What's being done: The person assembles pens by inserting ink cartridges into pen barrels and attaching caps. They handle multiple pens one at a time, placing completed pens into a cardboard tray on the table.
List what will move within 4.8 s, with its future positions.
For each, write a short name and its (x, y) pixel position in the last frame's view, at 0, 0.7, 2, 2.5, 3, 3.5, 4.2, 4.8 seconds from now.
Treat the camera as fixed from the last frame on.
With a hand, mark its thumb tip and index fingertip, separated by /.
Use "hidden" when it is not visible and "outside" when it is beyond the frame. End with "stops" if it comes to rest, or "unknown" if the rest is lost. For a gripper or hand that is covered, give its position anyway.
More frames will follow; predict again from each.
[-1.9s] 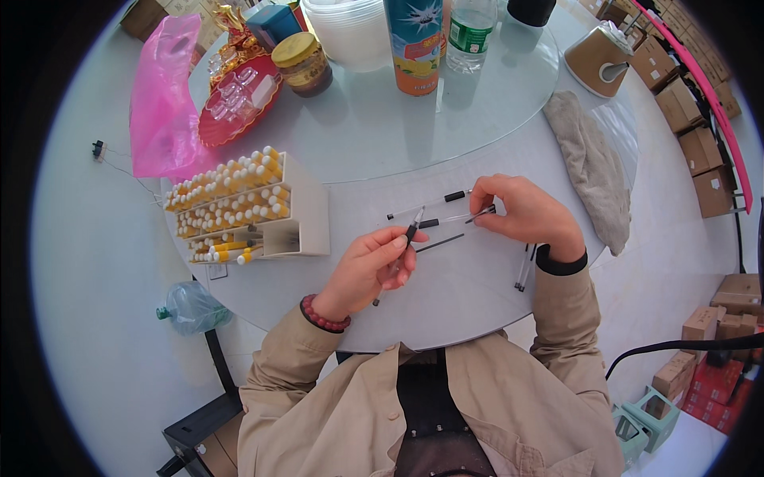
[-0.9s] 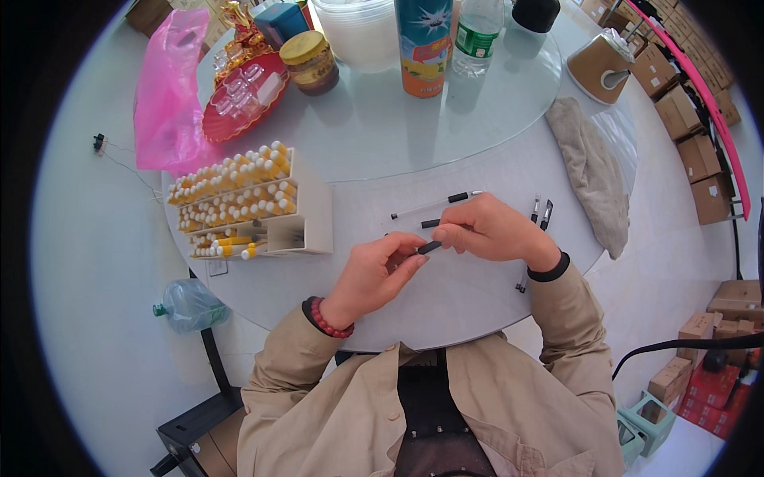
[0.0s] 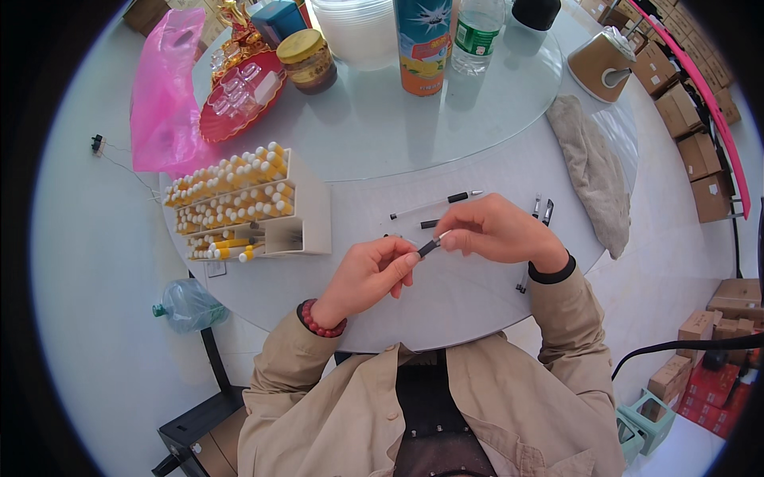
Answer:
clear pen with black grip: (403, 264) (402, 265) (398, 249) (401, 256) (408, 272) (411, 301) stops
clear pen with black grip: (434, 205) (434, 205) (434, 205) (436, 178) (437, 196) (423, 227) stops
silver cone pen tip: hidden hidden hidden hidden (399, 293) (395, 313) stops
silver cone pen tip: (476, 192) (476, 192) hidden hidden (481, 180) (474, 187) (463, 198) (458, 203)
left hand: (414, 258)/(417, 263) (414, 262)/(415, 264) (407, 252)/(411, 239) (408, 263)/(415, 238) (410, 260)/(402, 242) (405, 243)/(395, 232) (396, 239)/(398, 242) (398, 239)/(398, 241)
right hand: (445, 243)/(446, 240) (482, 221)/(479, 218) (475, 196)/(471, 187) (477, 181)/(475, 172) (477, 184)/(471, 174) (460, 209)/(455, 202) (461, 204)/(452, 194) (463, 198)/(455, 198)

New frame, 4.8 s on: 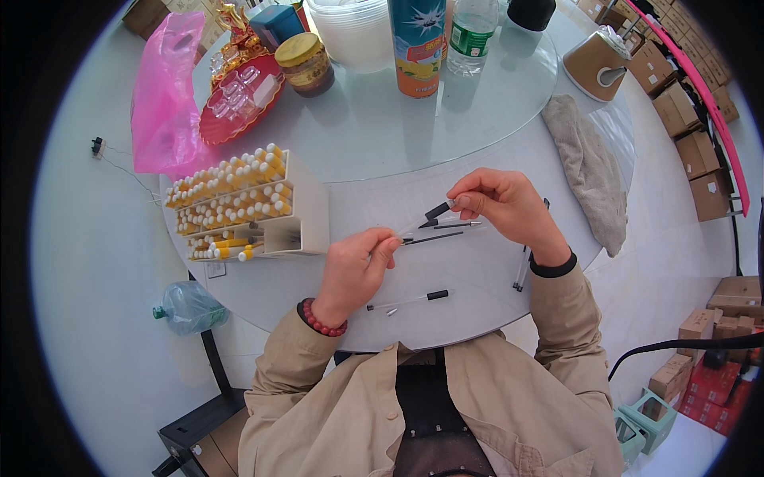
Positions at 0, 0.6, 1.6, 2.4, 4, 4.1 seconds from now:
silver cone pen tip: (454, 203) (452, 203) (455, 203) (480, 180) (509, 149) (510, 148)
left hand: (394, 239)/(395, 241) (388, 235)/(396, 267) (392, 237)/(401, 262) (388, 230)/(401, 264) (386, 231)/(396, 251) (386, 232)/(396, 251)
right hand: (459, 197)/(451, 198) (459, 199)/(450, 197) (454, 195)/(454, 206) (483, 183)/(473, 176) (518, 140)/(509, 147) (520, 139)/(511, 146)

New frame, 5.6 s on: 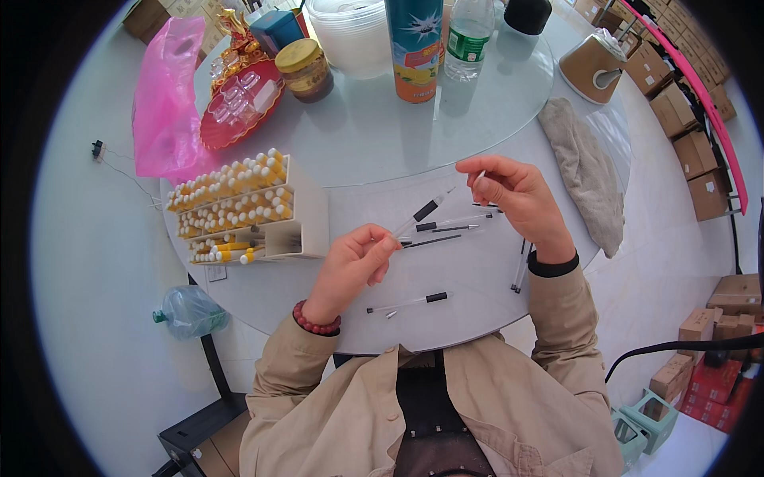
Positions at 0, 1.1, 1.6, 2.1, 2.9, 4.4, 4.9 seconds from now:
silver cone pen tip: (480, 176) (459, 193) (453, 201) (449, 205) hidden (443, 211) (445, 213)
left hand: (390, 238)/(397, 249) (393, 242)/(397, 250) (395, 242)/(399, 253) (397, 244)/(399, 255) (401, 248)/(397, 252) (374, 226)/(380, 241) (386, 240)/(383, 239)
right hand: (474, 182)/(459, 173) (464, 193)/(458, 183) (458, 202)/(453, 193) (455, 205)/(450, 198) (446, 205)/(458, 212) (448, 214)/(445, 204) (448, 216)/(444, 205)

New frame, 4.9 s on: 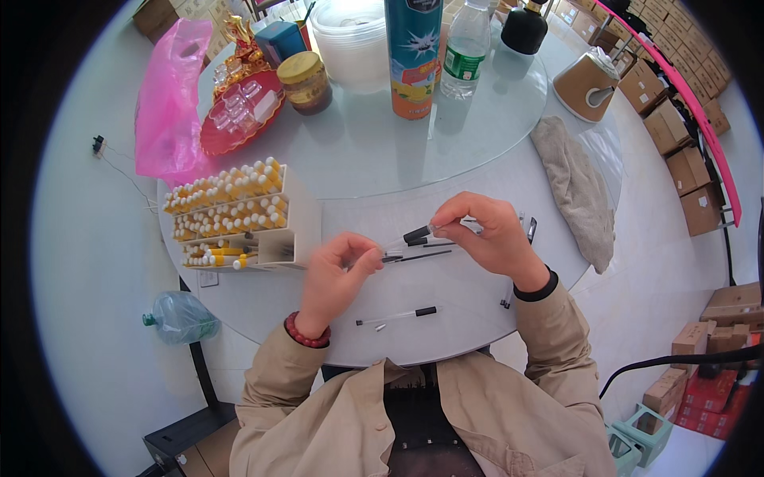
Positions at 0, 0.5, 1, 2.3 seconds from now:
clear pen with black grip: (393, 244) (394, 255) (393, 269) (392, 259)
silver cone pen tip: (436, 228) (429, 235) stops
left hand: (378, 253)/(375, 252) (387, 261)/(386, 263) (381, 256)/(388, 292) (392, 269)/(386, 268)
right hand: (439, 231)/(435, 220) (437, 232)/(431, 229) stops

